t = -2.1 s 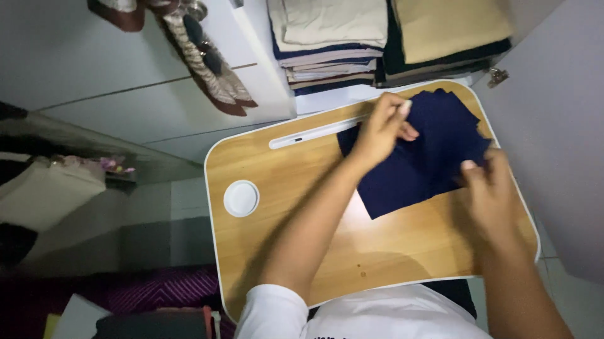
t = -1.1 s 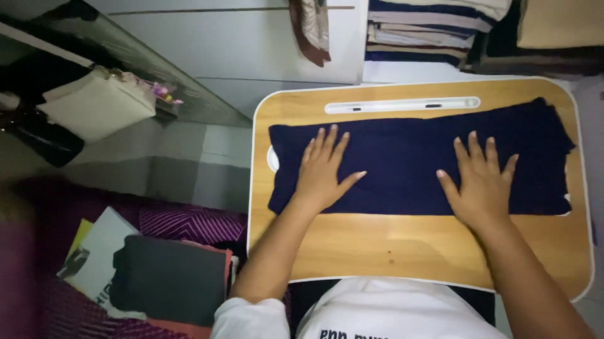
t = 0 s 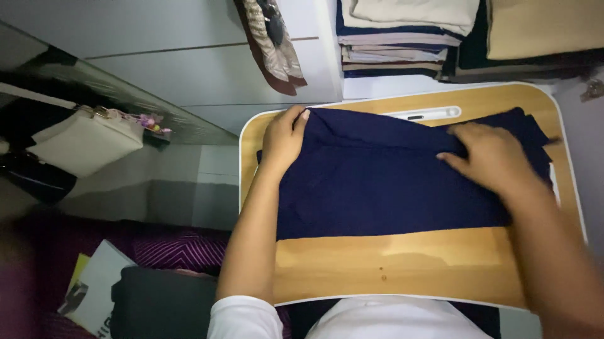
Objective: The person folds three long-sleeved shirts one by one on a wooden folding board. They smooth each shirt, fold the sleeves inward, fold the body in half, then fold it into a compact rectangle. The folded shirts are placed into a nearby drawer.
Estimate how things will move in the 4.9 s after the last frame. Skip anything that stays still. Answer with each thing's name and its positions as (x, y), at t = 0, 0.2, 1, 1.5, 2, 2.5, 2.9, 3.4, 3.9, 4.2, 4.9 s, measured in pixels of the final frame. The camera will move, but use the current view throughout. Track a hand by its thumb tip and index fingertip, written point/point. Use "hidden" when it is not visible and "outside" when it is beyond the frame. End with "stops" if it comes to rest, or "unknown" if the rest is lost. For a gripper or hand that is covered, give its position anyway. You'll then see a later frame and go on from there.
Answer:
navy long-sleeved shirt: (401, 173) (400, 168) (401, 178) (403, 185) (401, 177) (408, 176) (405, 179) (401, 187) (395, 194) (397, 179) (399, 183)
left hand: (305, 113)/(307, 113) (299, 108)/(300, 103) (340, 204)/(338, 174) (343, 162)/(335, 143) (316, 143)/(303, 122) (332, 168)/(333, 142) (334, 191)/(318, 189) (328, 235)/(319, 233) (342, 194)/(342, 167) (346, 177)/(345, 153) (362, 213)/(357, 171)
right hand: (448, 158)/(451, 132) (474, 124)/(471, 100) (505, 199)/(531, 177) (487, 144)/(505, 119) (477, 128)/(487, 104) (430, 161)/(435, 129) (455, 198)/(459, 167) (462, 230)/(467, 215) (448, 196)/(462, 160) (458, 172)/(456, 150) (417, 185)/(422, 161)

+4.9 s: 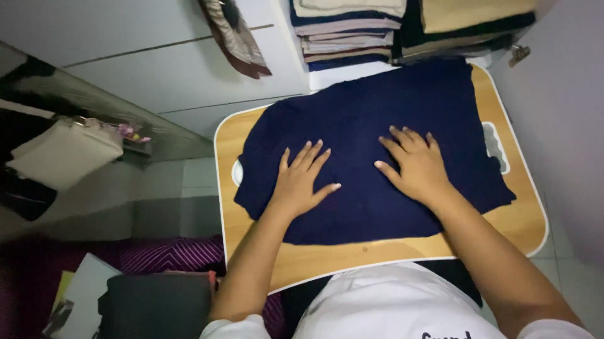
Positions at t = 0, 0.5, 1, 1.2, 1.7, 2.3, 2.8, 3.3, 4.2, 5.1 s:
navy long-sleeved shirt: (368, 158) (373, 145) (369, 166) (373, 173) (376, 174) (372, 174) (371, 170) (374, 178) (372, 178) (376, 173)
left hand: (338, 189)/(330, 151) (347, 184)/(348, 155) (327, 223)/(317, 184) (332, 226)/(316, 201) (340, 207)/(330, 194) (306, 147)/(284, 124) (307, 164)/(304, 138) (334, 169)/(329, 147) (326, 211)/(319, 179) (327, 178)/(317, 149)
right hand: (384, 160)/(386, 138) (365, 172)/(365, 145) (451, 201)/(454, 168) (454, 197)/(466, 165) (405, 202)/(407, 180) (441, 114)/(459, 94) (421, 141)/(426, 114) (392, 136)/(394, 115) (413, 221)/(405, 195) (438, 154)/(454, 126)

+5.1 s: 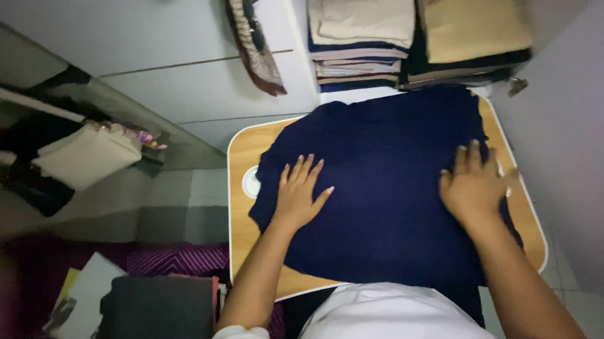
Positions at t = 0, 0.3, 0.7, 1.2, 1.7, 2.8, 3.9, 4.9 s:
navy long-sleeved shirt: (379, 186) (381, 187) (376, 174) (377, 170) (375, 175) (376, 173) (377, 156) (377, 169)
left hand: (331, 189)/(323, 161) (326, 186)/(315, 158) (335, 186)/(330, 161) (327, 186)/(315, 159) (322, 212)/(311, 184) (307, 243)/(319, 226) (277, 206)/(270, 189) (296, 196)/(279, 193)
right hand: (439, 171)/(455, 146) (386, 189)/(388, 161) (396, 175)/(405, 143) (443, 172)/(460, 147) (449, 201)/(460, 174) (481, 231)/(469, 215) (490, 186)/(492, 168) (490, 200)/(476, 179)

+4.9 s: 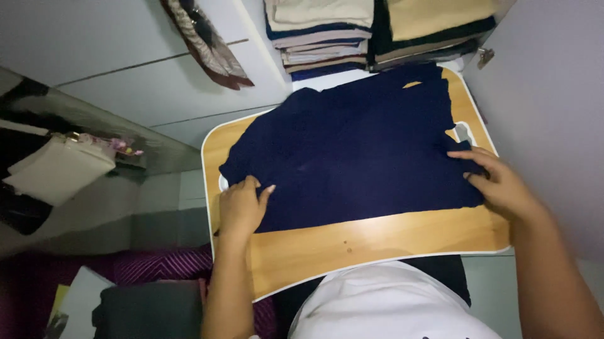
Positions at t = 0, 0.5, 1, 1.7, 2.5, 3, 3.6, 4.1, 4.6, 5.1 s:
navy long-sleeved shirt: (351, 153) (345, 151) (339, 152) (348, 151) (348, 153) (344, 152) stops
left hand: (272, 188)/(256, 186) (234, 213)/(227, 219) (242, 222)/(224, 216) (315, 186)/(315, 187) (334, 216)/(339, 193) (270, 195)/(259, 170) (267, 200)/(250, 178) (294, 207)/(275, 175) stops
right hand: (465, 173)/(450, 153) (459, 163)/(464, 141) (456, 163)/(454, 147) (468, 153)/(458, 143) (395, 187)/(394, 178) (408, 178)/(428, 147) (432, 164)/(458, 133) (422, 170)/(440, 140) (416, 175)/(427, 141) (393, 187)/(398, 153)

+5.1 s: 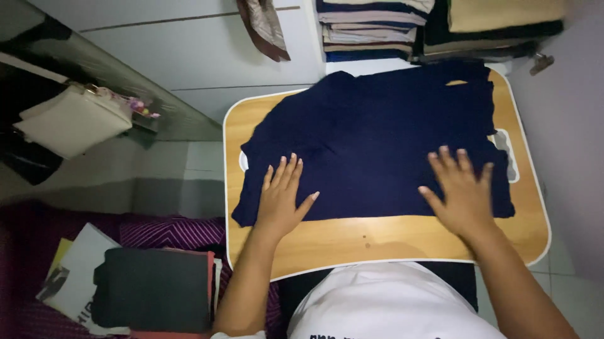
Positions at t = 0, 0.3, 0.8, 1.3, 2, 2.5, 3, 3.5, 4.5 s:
navy long-sleeved shirt: (376, 146) (378, 148) (379, 147) (377, 148) (379, 146) (379, 149) (386, 166) (382, 160) (376, 174)
left hand: (317, 193)/(302, 161) (300, 178)/(288, 155) (282, 153)/(277, 147) (298, 190)/(302, 177) (289, 182)/(289, 179) (355, 209)/(362, 176) (299, 122)/(290, 108) (287, 103)/(279, 104) (276, 175)/(262, 179)
right hand: (422, 189)/(433, 155) (431, 189)/(434, 159) (456, 152)/(456, 147) (497, 179)/(505, 175) (498, 190)/(485, 173) (435, 198)/(452, 162) (472, 128)/(475, 105) (468, 98)/(469, 96) (495, 169)/(488, 165)

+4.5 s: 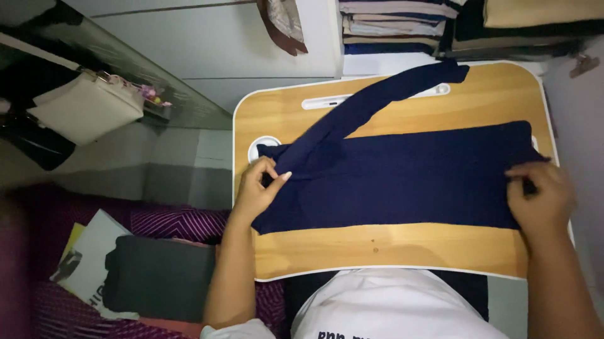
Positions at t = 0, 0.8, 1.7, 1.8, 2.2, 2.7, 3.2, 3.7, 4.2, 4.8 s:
navy long-sleeved shirt: (392, 177) (395, 175) (398, 180) (399, 174) (403, 172) (397, 171) (403, 172) (404, 172) (404, 166) (410, 168)
left hand: (286, 174)/(272, 178) (277, 146)/(287, 149) (279, 150)/(270, 150) (271, 144)/(267, 147) (306, 130)/(300, 122) (303, 149)/(280, 127) (332, 163)/(314, 137) (349, 195)/(348, 189) (346, 182)/(335, 182) (317, 147)/(309, 151)
right hand: (520, 177)/(512, 172) (447, 107)/(448, 98) (507, 127)/(504, 126) (513, 120)/(511, 118) (480, 112)/(486, 99) (493, 135)/(511, 111) (432, 154)/(439, 124) (470, 225)/(480, 212) (534, 216)/(535, 204) (577, 150)/(577, 138)

